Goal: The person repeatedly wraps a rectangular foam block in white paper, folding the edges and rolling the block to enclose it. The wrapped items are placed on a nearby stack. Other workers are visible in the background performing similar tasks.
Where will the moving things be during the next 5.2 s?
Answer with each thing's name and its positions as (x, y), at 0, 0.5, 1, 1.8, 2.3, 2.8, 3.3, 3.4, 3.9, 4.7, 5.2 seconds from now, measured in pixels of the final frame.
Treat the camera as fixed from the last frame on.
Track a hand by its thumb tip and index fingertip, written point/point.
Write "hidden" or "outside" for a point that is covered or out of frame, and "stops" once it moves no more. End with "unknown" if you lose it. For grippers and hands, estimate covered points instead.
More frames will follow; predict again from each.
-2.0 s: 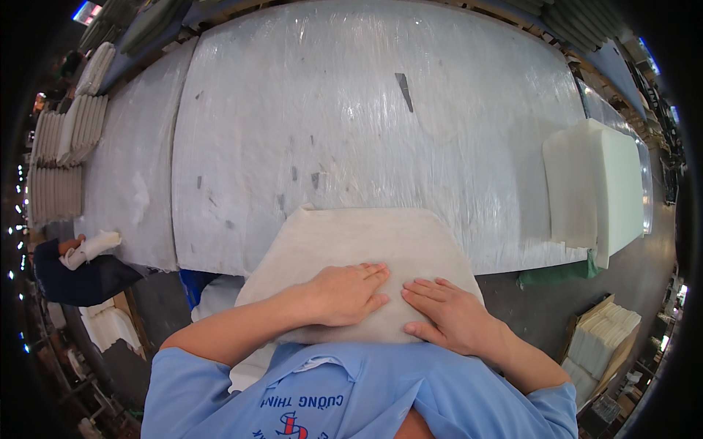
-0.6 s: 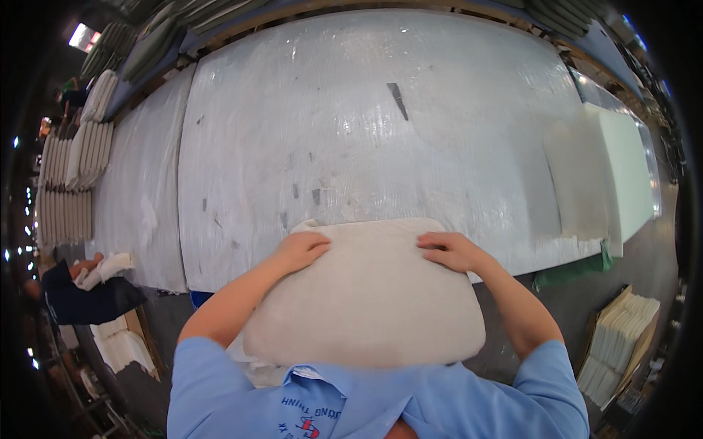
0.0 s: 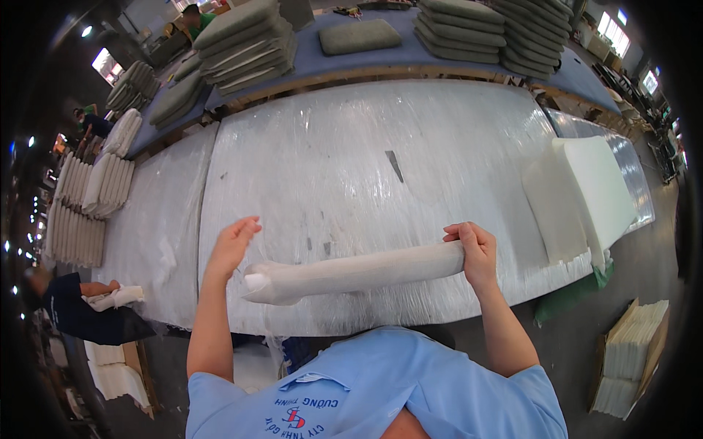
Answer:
foam cushion in beige cover: (357, 274) (363, 266) (372, 259) (360, 265) (360, 259) (365, 254) (365, 271) (361, 280) (370, 279) (361, 276) (354, 288)
left hand: (261, 229)/(263, 223) (369, 284)/(366, 243) (363, 277)/(340, 248) (282, 257)/(291, 267) (283, 249)/(287, 259) (358, 265)/(355, 230) (360, 291)/(348, 260) (336, 294)/(322, 275) (300, 265)/(299, 266) (273, 263)/(280, 252) (280, 224)/(278, 215)
right hand: (464, 225)/(448, 233) (388, 280)/(382, 243) (425, 261)/(447, 233) (353, 286)/(383, 260) (361, 257)/(385, 242) (439, 218)/(441, 216) (417, 271)/(427, 250) (444, 265)/(441, 260) (458, 249)/(431, 259) (472, 256)/(442, 262) (424, 311)/(401, 292)

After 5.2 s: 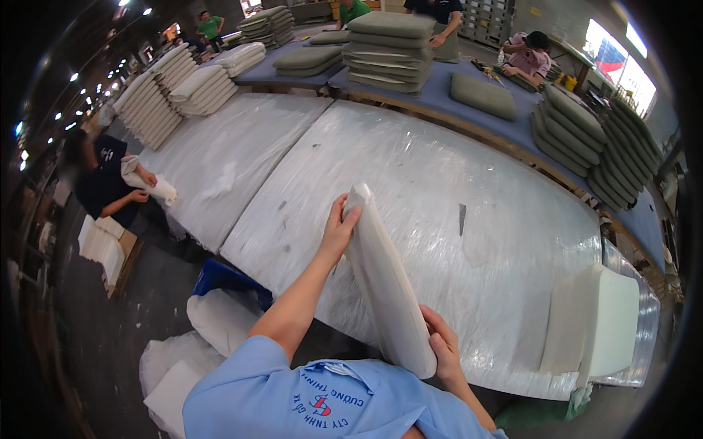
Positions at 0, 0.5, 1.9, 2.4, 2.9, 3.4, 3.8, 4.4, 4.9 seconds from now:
foam cushion in beige cover: (387, 285) (367, 290) (368, 279) (364, 282) (340, 313) (392, 270) (411, 240) (404, 257) (398, 263)
left hand: (355, 203)/(354, 197) (335, 207)/(329, 196) (340, 201)/(349, 213) (326, 195)/(337, 208) (261, 262)/(269, 258) (328, 289)/(343, 289) (391, 250)/(398, 245) (398, 265)/(384, 240) (389, 230)/(378, 208)
right hand: (434, 332)/(421, 309) (394, 310)/(388, 294) (345, 173)/(360, 193) (329, 174)/(340, 184) (428, 273)/(431, 287) (470, 231)/(464, 221) (441, 295)/(461, 251) (431, 272)/(419, 244) (409, 236)/(406, 214)

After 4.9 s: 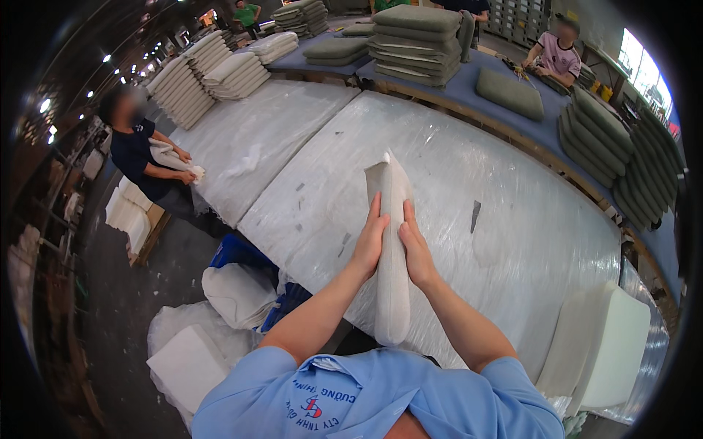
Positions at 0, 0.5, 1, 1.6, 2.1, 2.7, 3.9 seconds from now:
left hand: (384, 215)/(380, 195) (383, 183)/(382, 175) (382, 180)/(382, 167) (392, 173)/(392, 179) (395, 177)/(392, 171) (396, 166)/(400, 180) (416, 170)/(406, 173)
right hand: (403, 223)/(407, 203) (403, 176)/(408, 163) (399, 156)/(398, 161) (409, 158)/(412, 171) (410, 160)/(410, 171) (404, 145)/(417, 166) (391, 140)/(405, 153)

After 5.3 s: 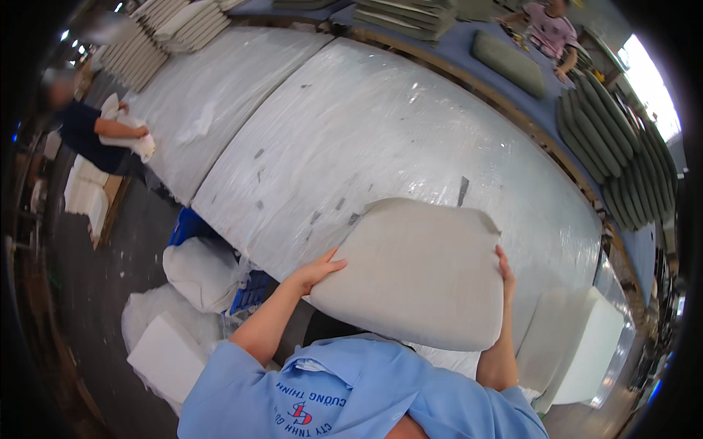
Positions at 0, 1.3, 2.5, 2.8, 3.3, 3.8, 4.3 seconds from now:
foam cushion in beige cover: (415, 272) (368, 296) (367, 326) (368, 322) (367, 321) (365, 323) (385, 314)
left hand: (350, 262)/(347, 251) (372, 244)/(370, 238) (388, 251)/(378, 254) (387, 250)/(376, 252) (370, 252)/(358, 253) (371, 252)/(363, 253) (400, 267)/(397, 259)
right hand: (500, 259)/(492, 244) (416, 273)/(414, 270) (413, 259)/(413, 263) (424, 269)/(426, 271) (426, 264)/(426, 273) (425, 265)/(426, 272) (427, 266)/(432, 270)

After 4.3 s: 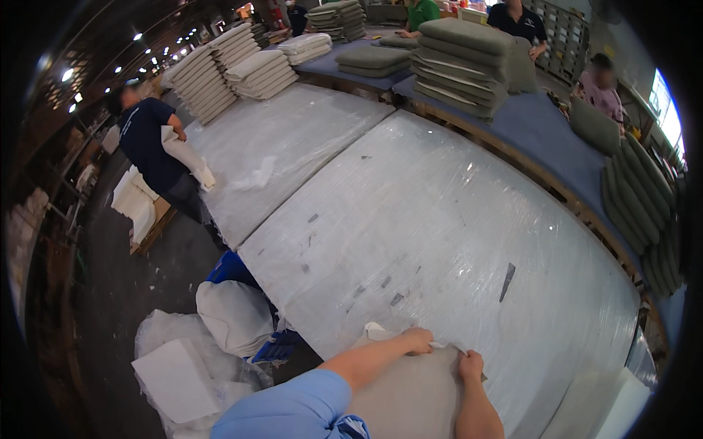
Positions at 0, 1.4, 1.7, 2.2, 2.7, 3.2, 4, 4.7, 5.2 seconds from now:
foam cushion in beige cover: (409, 395) (404, 382) (403, 382) (408, 385) (403, 382) (406, 375) (438, 371) (446, 374) (437, 380)
left hand: (431, 351)/(429, 343) (397, 329)/(395, 330) (396, 330)/(395, 330) (401, 398)/(411, 388) (406, 373)/(412, 365) (367, 333)/(372, 339) (337, 300)/(364, 314) (457, 389)/(475, 360) (490, 400)/(487, 389)
right hand: (459, 351)/(463, 355) (467, 354)/(470, 361) (467, 353)/(470, 362) (444, 399)/(445, 385) (430, 390)/(435, 373) (462, 370)/(459, 369) (544, 381)/(511, 375) (485, 399)/(521, 377) (504, 389)/(506, 389)

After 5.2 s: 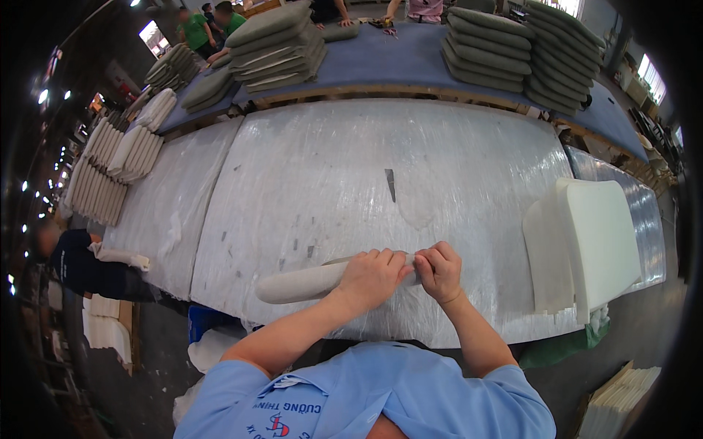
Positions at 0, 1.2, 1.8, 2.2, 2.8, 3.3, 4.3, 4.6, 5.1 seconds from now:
foam cushion in beige cover: (346, 279) (363, 308) (368, 319) (371, 321) (369, 326) (366, 333) (345, 264) (338, 270) (340, 260)
left hand: (407, 271)/(397, 264) (396, 298)/(392, 300) (392, 281)/(388, 286) (390, 277)/(388, 283) (390, 277)/(388, 282) (392, 278)/(391, 279) (364, 278)/(359, 242) (378, 280)/(364, 244) (295, 267)/(253, 249)
right hand: (415, 256)/(419, 255) (410, 299)/(410, 293) (402, 284)/(402, 281) (401, 280)/(402, 276) (409, 256)/(410, 259) (406, 249)/(407, 253) (413, 252)/(418, 235) (395, 267)/(406, 242) (418, 229)/(416, 227)

